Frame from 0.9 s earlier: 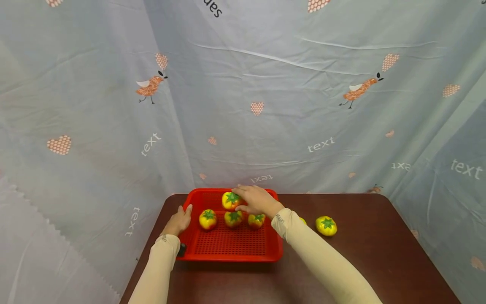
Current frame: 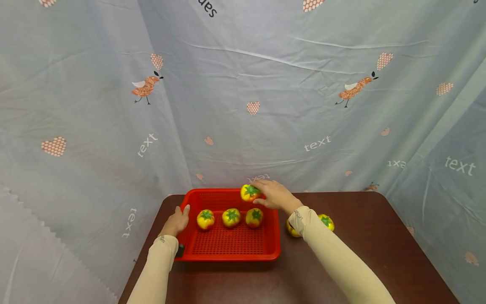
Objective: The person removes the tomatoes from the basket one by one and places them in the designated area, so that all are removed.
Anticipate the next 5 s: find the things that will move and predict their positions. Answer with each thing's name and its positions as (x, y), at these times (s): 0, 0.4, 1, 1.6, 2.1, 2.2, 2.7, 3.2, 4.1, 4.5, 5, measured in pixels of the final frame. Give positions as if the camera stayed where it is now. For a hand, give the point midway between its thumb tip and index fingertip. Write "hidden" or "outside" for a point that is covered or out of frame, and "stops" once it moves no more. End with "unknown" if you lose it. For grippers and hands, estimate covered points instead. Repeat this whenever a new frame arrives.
yellow-red tomato: (250, 193) (262, 191) (281, 186) (306, 185) (324, 191) (327, 192) (341, 201) (346, 210) (345, 220) stops
right hand: (241, 192) (253, 190) (272, 186) (297, 186) (314, 191) (318, 193) (330, 202) (336, 212) (336, 221) stops

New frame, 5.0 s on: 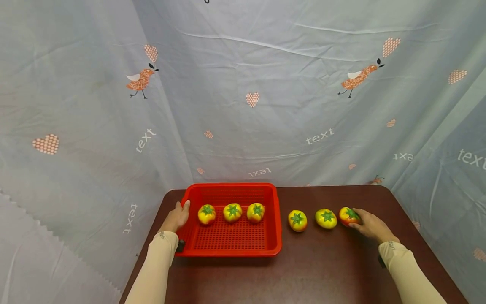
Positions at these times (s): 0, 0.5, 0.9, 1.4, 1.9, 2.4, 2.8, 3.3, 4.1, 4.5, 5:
right hand: (340, 217) (339, 217) (340, 217) (339, 210) (333, 195) (320, 185) (311, 182) (299, 179) (278, 179) (270, 181) (258, 191)

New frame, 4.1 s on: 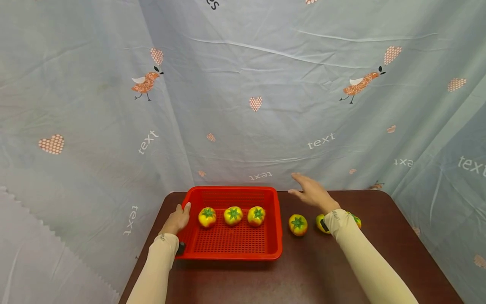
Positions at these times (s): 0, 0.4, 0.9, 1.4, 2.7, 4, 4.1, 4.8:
yellow-red tomato: (257, 216) (257, 216) (257, 216) (257, 216) (254, 216) (254, 211) (254, 208) (270, 194)
right hand: (279, 183) (271, 185) (259, 194) (252, 200) (241, 213) (243, 208) (243, 206) (259, 193)

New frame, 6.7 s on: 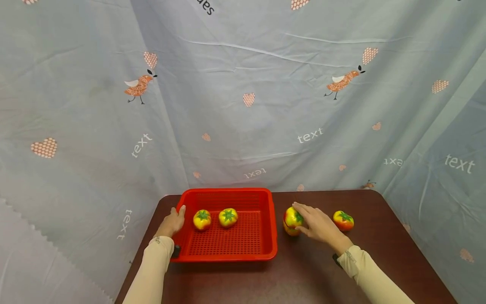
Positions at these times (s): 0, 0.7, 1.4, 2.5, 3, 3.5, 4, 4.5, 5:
yellow-red tomato: (294, 217) (298, 238) (300, 249) (297, 254) (297, 253) (298, 254) (297, 254) stops
right hand: (283, 216) (289, 237) (290, 246) (287, 251) (287, 251) (287, 251) (287, 251) (287, 250) (287, 238)

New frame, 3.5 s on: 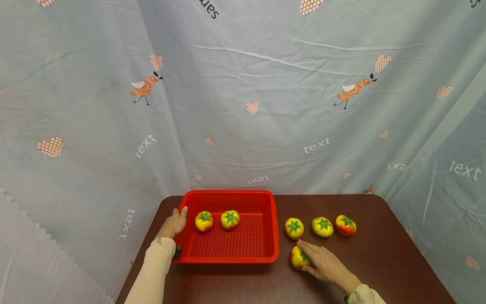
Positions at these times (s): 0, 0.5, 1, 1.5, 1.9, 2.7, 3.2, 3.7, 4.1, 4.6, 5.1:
right hand: (288, 254) (288, 254) (288, 253) (289, 241) (288, 222) (260, 206) (245, 204) (234, 205) (229, 207) (223, 213) (220, 217)

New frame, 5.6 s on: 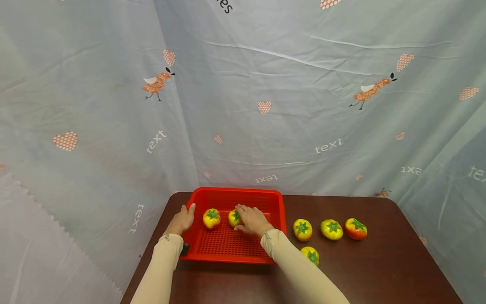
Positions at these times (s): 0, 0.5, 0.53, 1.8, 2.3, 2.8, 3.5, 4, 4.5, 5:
yellow-red tomato: (236, 218) (236, 217) (236, 217) (235, 218) (235, 218) (238, 215) (242, 211) (243, 211) (247, 209) (249, 208)
right hand: (225, 216) (225, 216) (226, 215) (227, 215) (226, 216) (229, 212) (233, 208) (234, 208) (238, 205) (241, 205)

